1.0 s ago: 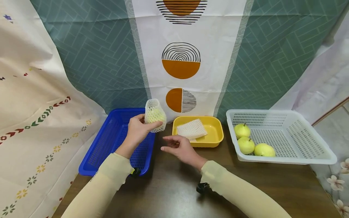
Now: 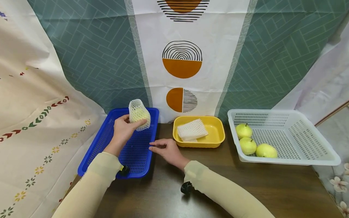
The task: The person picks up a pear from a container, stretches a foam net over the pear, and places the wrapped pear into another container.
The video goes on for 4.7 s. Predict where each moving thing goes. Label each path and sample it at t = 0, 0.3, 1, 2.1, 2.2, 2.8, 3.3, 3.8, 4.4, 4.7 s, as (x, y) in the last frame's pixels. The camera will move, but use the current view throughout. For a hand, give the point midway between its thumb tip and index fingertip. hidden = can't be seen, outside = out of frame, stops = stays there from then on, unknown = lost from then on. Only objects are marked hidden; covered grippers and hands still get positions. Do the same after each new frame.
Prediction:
pear wrapped in white foam net: (140, 116) (137, 113) (140, 116) (146, 120) (146, 121) stops
left hand: (138, 118) (134, 116) (137, 118) (143, 123) (143, 124) (143, 126) (142, 124) (139, 112) (158, 113) (167, 121)
right hand: (148, 147) (148, 147) (148, 147) (148, 147) (148, 147) (148, 147) (148, 147) (149, 145) (165, 137) (176, 135)

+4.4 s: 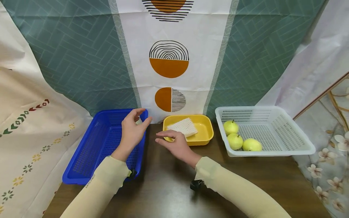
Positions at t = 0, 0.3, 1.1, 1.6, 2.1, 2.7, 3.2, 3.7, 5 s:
yellow-green pear: (252, 146) (252, 146) (252, 146) (252, 146) (252, 146) (252, 146) (251, 145) (249, 143) (245, 132)
left hand: (147, 113) (156, 121) (169, 137) (180, 138) (204, 134) (223, 138) stops
right hand: (155, 137) (166, 135) (176, 141) (185, 136) (227, 114) (249, 131) (247, 142) (246, 143) (244, 134)

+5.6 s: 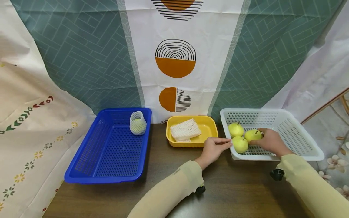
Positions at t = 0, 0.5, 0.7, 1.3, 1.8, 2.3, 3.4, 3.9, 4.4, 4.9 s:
yellow-green pear: (253, 136) (254, 125) (246, 121) (224, 126) (207, 141) (198, 150) (197, 160) stops
left hand: (230, 142) (231, 142) (231, 143) (209, 137) (190, 136) (196, 151) (194, 163) (195, 163) (196, 163) (194, 160)
right hand: (252, 137) (253, 126) (245, 122) (221, 126) (204, 141) (195, 153) (196, 162) (197, 161) (197, 160) (197, 159)

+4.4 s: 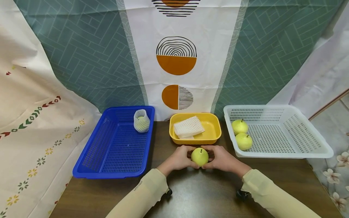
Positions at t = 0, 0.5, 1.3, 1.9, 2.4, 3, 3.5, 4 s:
left hand: (199, 160) (196, 158) (181, 129) (177, 135) stops
right hand: (199, 157) (199, 156) (201, 133) (197, 128) (196, 126) (195, 124) (194, 123) (195, 115)

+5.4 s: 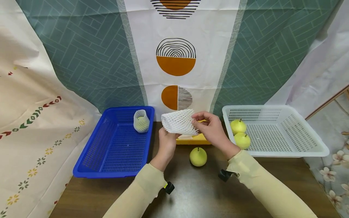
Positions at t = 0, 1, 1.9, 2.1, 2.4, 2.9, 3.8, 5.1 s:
white foam net: (179, 122) (189, 136) (193, 136) (189, 138) (191, 139) (195, 142) (199, 149) (198, 151)
left hand: (178, 121) (186, 123) (188, 130) (189, 130) (188, 132) (191, 139) (191, 147) (192, 153)
right hand: (191, 120) (191, 122) (192, 126) (190, 131) (194, 133) (199, 138) (204, 150) (199, 155)

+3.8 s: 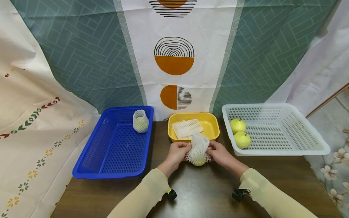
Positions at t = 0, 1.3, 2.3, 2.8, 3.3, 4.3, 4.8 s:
left hand: (190, 146) (192, 153) (197, 157) (195, 157) stops
right hand: (204, 149) (198, 155) (198, 159) (198, 157) (197, 158) stops

